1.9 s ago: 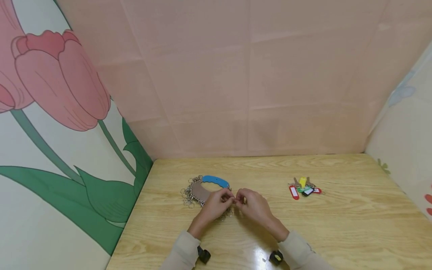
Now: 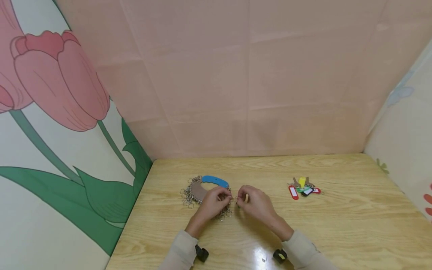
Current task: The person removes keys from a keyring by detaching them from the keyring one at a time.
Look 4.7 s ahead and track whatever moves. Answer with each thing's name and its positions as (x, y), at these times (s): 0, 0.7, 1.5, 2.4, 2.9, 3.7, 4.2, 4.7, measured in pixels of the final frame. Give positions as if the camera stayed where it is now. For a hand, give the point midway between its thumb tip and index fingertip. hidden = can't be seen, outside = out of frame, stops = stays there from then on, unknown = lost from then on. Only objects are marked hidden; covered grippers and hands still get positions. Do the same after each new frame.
key with green tag: (238, 202) (244, 200) (251, 195) (265, 187) (272, 185) (283, 184) (288, 186) (290, 190)
left hand: (240, 197) (237, 197) (234, 196) (230, 197) stops
right hand: (248, 201) (254, 196) (260, 190) (275, 182) (283, 179) (294, 178) (299, 181) (304, 182)

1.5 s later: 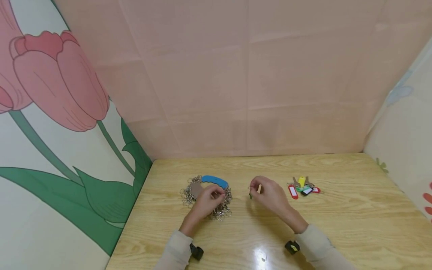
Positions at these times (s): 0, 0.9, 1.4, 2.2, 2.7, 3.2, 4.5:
key with green tag: (250, 194) (265, 187) (272, 184) (283, 183) (287, 186) (289, 190) (292, 192)
right hand: (260, 190) (275, 181) (282, 179) (294, 177) (299, 180) (303, 182) (309, 187)

